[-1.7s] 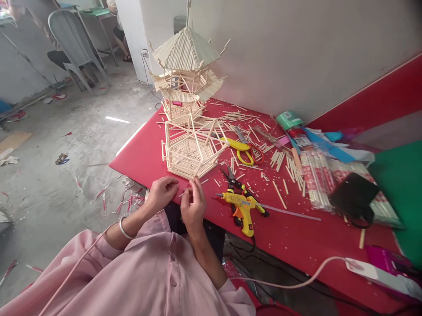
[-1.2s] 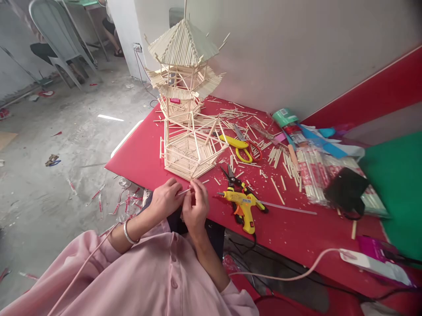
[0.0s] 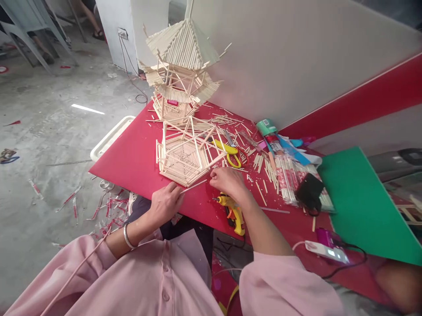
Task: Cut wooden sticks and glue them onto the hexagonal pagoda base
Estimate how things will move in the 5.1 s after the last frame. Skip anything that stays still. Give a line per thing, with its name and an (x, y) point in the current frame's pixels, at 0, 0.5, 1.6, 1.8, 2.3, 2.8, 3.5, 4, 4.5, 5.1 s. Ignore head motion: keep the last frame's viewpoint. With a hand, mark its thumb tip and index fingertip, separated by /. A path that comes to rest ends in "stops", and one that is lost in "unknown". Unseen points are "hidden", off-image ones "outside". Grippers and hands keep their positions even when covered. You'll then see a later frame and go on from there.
yellow hot glue gun: (232, 209) (232, 209) (232, 209) (232, 209) (232, 209) (241, 210) (216, 200) (215, 201) (216, 203) (233, 211)
short wooden stick piece: hidden (183, 203) (184, 200) (198, 206) hidden hidden hidden hidden hidden hidden
left hand: (180, 192)/(179, 198) (188, 204)/(186, 206) (182, 186)/(178, 189) (183, 185)/(180, 189) (186, 186)/(182, 189) (186, 185)/(184, 188) (184, 188)/(179, 189) (182, 191)/(180, 191) (183, 193)/(180, 192) (186, 189)/(180, 192)
right hand: (217, 181)/(213, 180) (186, 200)/(183, 204) (186, 204)/(184, 196) (199, 212)/(197, 205) (247, 217)/(249, 213) (237, 218)/(239, 212) (208, 200)/(219, 198) (210, 204)/(218, 199) (212, 206)/(218, 202) (229, 221)/(232, 216)

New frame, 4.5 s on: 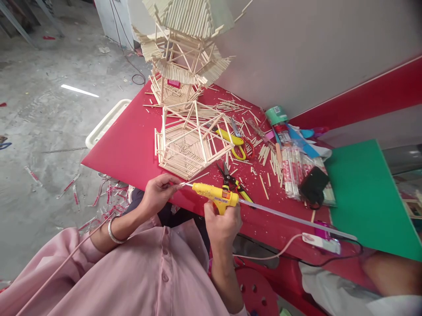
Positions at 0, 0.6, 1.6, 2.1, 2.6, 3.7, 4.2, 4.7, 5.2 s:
yellow hot glue gun: (218, 197) (235, 204) (236, 199) stops
short wooden stick piece: hidden hidden (185, 186) (185, 178) stops
left hand: (184, 188)/(180, 186) (187, 185)/(180, 186) (184, 178)/(173, 184) (186, 175)/(174, 182) stops
right hand: (213, 200)/(220, 196) (230, 215)/(233, 209) (187, 190)/(187, 186) (184, 182)/(185, 182) (184, 181)/(185, 181) (184, 179)/(185, 181) (185, 179)/(185, 182) (189, 180)/(187, 180) (187, 179)/(185, 177)

